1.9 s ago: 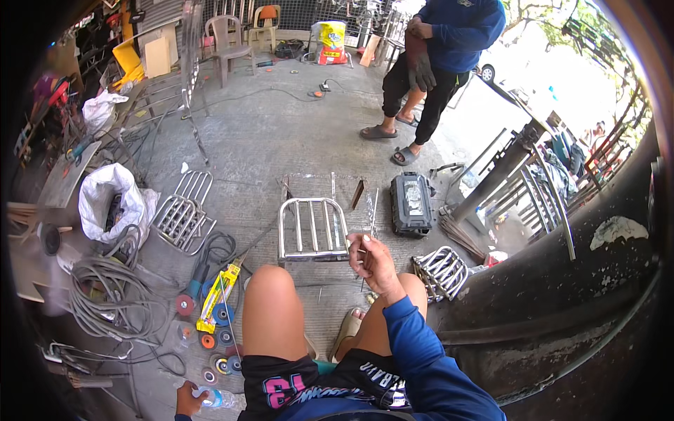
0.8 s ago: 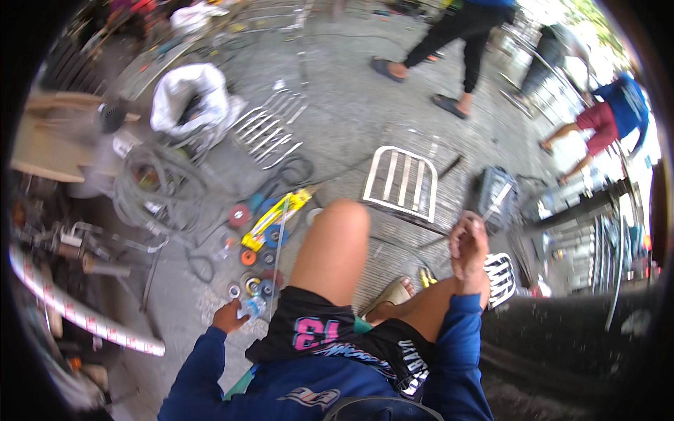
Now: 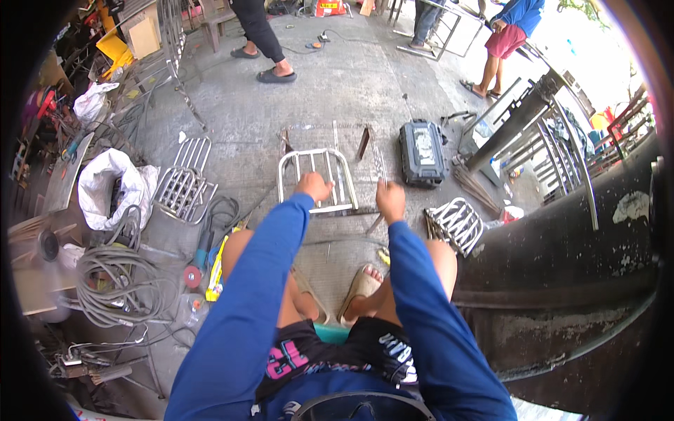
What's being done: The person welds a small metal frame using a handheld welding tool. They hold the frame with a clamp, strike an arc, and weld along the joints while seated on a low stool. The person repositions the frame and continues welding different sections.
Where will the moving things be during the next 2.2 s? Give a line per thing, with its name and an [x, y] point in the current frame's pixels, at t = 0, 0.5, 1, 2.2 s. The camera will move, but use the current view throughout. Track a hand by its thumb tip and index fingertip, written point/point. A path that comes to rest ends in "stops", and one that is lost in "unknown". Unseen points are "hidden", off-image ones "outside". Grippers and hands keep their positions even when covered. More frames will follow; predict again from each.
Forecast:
arched steel tube frame: [316, 179] [315, 186] [318, 193] [351, 213]
left hand: [336, 184]/[315, 182] [337, 199]/[304, 176] [339, 211]/[308, 185] outside
right hand: [379, 180]/[384, 188] [366, 210]/[365, 213] [367, 213]/[369, 220] outside

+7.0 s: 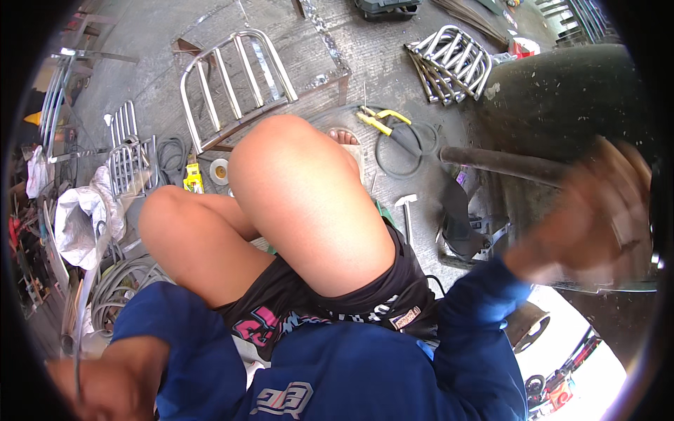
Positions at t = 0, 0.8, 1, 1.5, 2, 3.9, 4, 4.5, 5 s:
thin metal filler rod: [83, 321] hidden hidden hidden hidden hidden hidden [159, 340] [167, 359]
yellow electrode holder: [388, 126] [395, 120] [375, 108] [441, 9] hidden [437, 65] [448, 28] [370, 5] [324, 4]
left hand: outside outside outside outside [197, 11]/[215, 12] [109, 187]/[125, 166] [79, 243]/[95, 205] outside outside
right hand: [609, 156]/[592, 132] [399, 147]/[410, 135] [407, 150]/[418, 144] [459, 49]/[469, 62] unknown

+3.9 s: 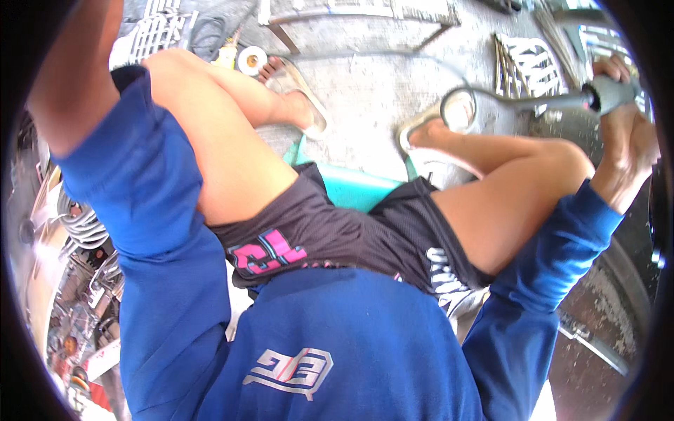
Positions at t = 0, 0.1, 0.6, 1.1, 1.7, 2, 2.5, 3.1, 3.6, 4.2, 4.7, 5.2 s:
thin metal filler rod: hidden hidden [131, 252] [138, 288] hidden hidden hidden hidden hidden hidden hidden hidden
yellow electrode holder: [616, 93] hidden hidden hidden hidden hidden outside [522, 0] outside [586, 32] hidden hidden

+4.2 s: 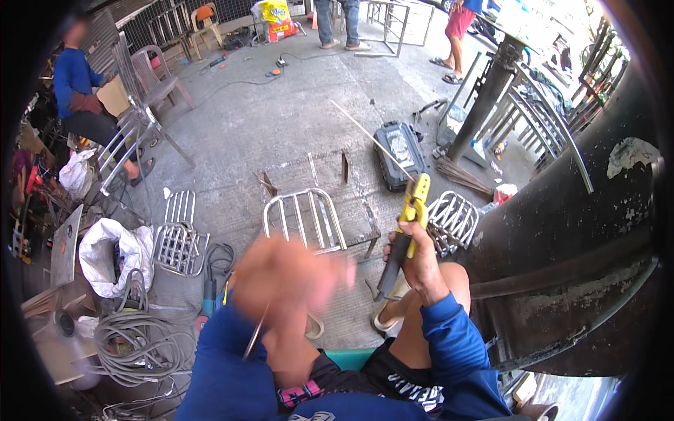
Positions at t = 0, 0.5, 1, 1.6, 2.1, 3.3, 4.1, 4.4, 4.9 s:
thin metal filler rod: [255, 335] [260, 309] [307, 329] [326, 366] [339, 388] hidden hidden hidden hidden
yellow electrode holder: [411, 219] [413, 210] [424, 210] [423, 210] [419, 220] [407, 224] [403, 211] [403, 212] [405, 203]
coated welding electrode: [372, 140] [377, 124] [394, 148] [383, 157] hidden hidden hidden hidden hidden
right hand: [404, 224]/[396, 222] [412, 209]/[401, 211] [415, 208]/[418, 210] [415, 210]/[418, 213] [401, 223]/[417, 215] [389, 230]/[410, 198] [389, 218]/[406, 209] [387, 219]/[401, 213] [386, 224]/[414, 197]

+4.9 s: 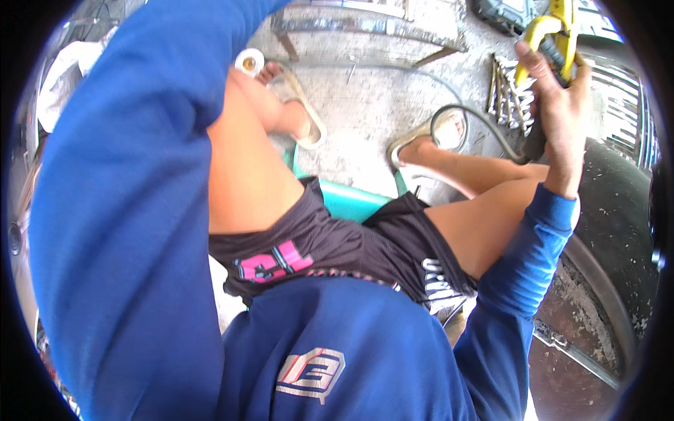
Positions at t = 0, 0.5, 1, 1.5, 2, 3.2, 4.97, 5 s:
arched steel tube frame: [345, 7] outside outside stops
yellow electrode holder: [554, 47] [553, 45] [556, 57] [532, 48] [522, 37] [519, 42] [541, 44] [541, 46]
left hand: outside outside outside [431, 29]/outside [410, 8]/outside outside [603, 253]/[615, 257] unknown
right hand: [518, 48]/[559, 50] [512, 50]/[559, 52] [509, 56]/[558, 54] [483, 47]/[546, 46] [474, 46]/[538, 39] [478, 54]/[536, 48] [495, 44]/[548, 50] [496, 44]/[548, 50]

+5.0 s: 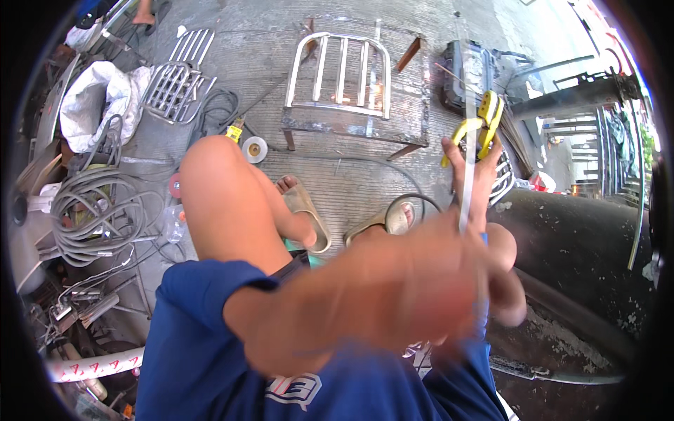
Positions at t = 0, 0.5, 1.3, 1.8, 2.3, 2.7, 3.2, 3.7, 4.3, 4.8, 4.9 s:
thin metal filler rod: [469, 179] [458, 243] [332, 114] [291, 107] [279, 104] [289, 128] [291, 137] stops
yellow electrode holder: [482, 132] [474, 134] [462, 135] [460, 130] [478, 118] [406, 157] [376, 179] [361, 178] [355, 177] stops
coated welding electrode: [457, 79] [454, 86] [450, 93] [446, 90] hidden hidden hidden hidden hidden [318, 120] [312, 118]
left hand: [421, 289]/[489, 311] [410, 396]/[447, 413] [331, 157]/[334, 149] [278, 140]/[280, 137] [277, 143]/[272, 135] [287, 166]/[281, 163] [293, 157]/[289, 154] [282, 168]/[279, 162] [280, 166]/[278, 157] [283, 167]/[279, 163] [283, 167]/[279, 165]
right hand: [445, 139]/[491, 132] [437, 144]/[485, 133] [433, 152]/[478, 134] [429, 148]/[479, 131] [428, 138]/[494, 118] [353, 195]/[426, 123] [334, 211]/[401, 154] [323, 216]/[381, 160] [321, 213]/[374, 158] stops

